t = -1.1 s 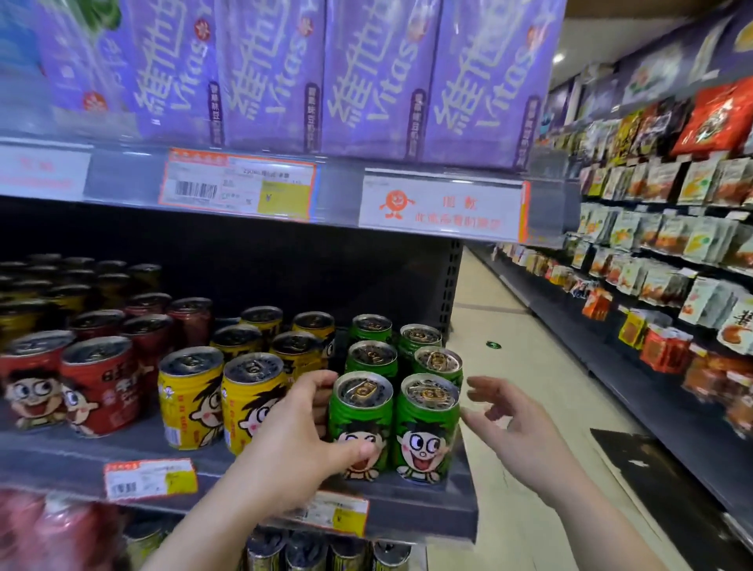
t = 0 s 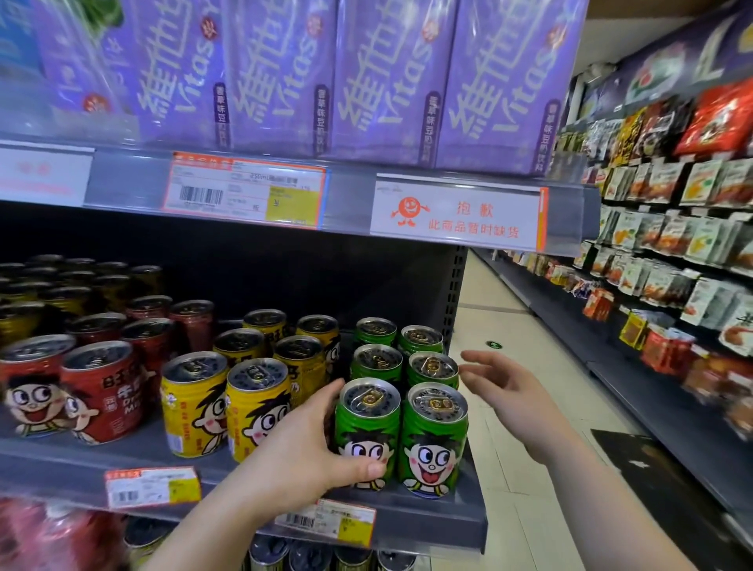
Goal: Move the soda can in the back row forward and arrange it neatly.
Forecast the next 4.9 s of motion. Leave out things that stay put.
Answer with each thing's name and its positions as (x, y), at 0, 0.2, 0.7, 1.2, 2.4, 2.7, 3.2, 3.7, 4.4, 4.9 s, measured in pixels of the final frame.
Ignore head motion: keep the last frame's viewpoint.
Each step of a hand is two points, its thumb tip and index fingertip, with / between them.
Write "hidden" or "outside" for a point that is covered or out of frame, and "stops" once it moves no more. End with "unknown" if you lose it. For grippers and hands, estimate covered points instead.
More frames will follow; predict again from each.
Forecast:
green cartoon-face can: (367, 431) (373, 444) (373, 444) (373, 444) (373, 444) (373, 444) (373, 444) (373, 444) (369, 437) (350, 438)
yellow cartoon-face can: (194, 403) (194, 403) (194, 403) (194, 403) (194, 403) (196, 406) (203, 406) (209, 405) (202, 406) (198, 406)
yellow cartoon-face can: (258, 407) (258, 407) (258, 407) (258, 407) (230, 413) (245, 418) (252, 416) (255, 417) (263, 411) (263, 411)
left hand: (393, 476)/(358, 374) (382, 457)/(338, 335) (419, 455)/(396, 344) (415, 458)/(366, 333) (193, 446)/(143, 369) (205, 443)/(187, 394) (212, 454)/(193, 369) (209, 444)/(208, 380) (209, 444)/(207, 384) (199, 448)/(182, 372)
right hand: (464, 375)/(458, 355) (451, 342)/(449, 326) (389, 335)/(389, 306) (363, 340)/(372, 322) (194, 401)/(263, 342) (213, 399)/(275, 358) (226, 418)/(282, 374) (236, 404)/(280, 383) (332, 417)/(351, 377) (271, 345)/(296, 332)

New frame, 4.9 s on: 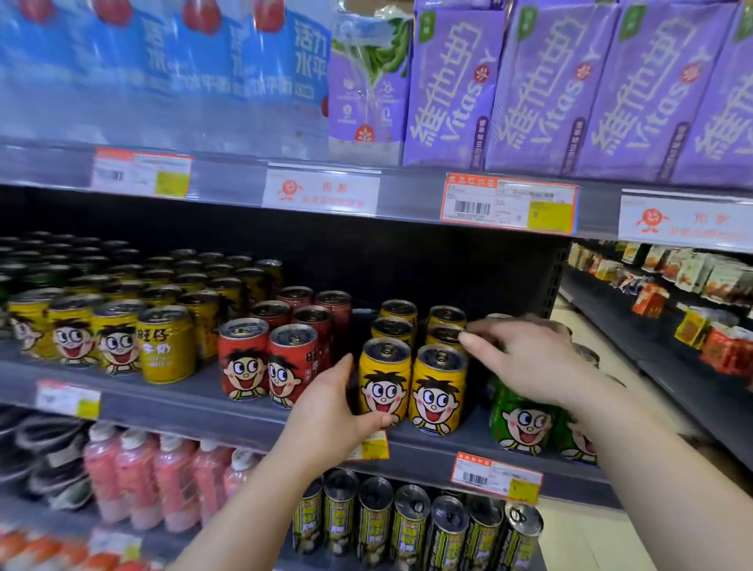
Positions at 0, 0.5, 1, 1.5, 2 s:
left hand: (393, 413)/(360, 351) (387, 407)/(377, 375) (365, 403)/(343, 352) (247, 378)/(219, 334) (244, 381)/(239, 343)
right hand: (458, 330)/(458, 320) (460, 346)/(451, 328) (424, 311)/(421, 298) (273, 358)/(307, 313) (270, 360)/(305, 318)

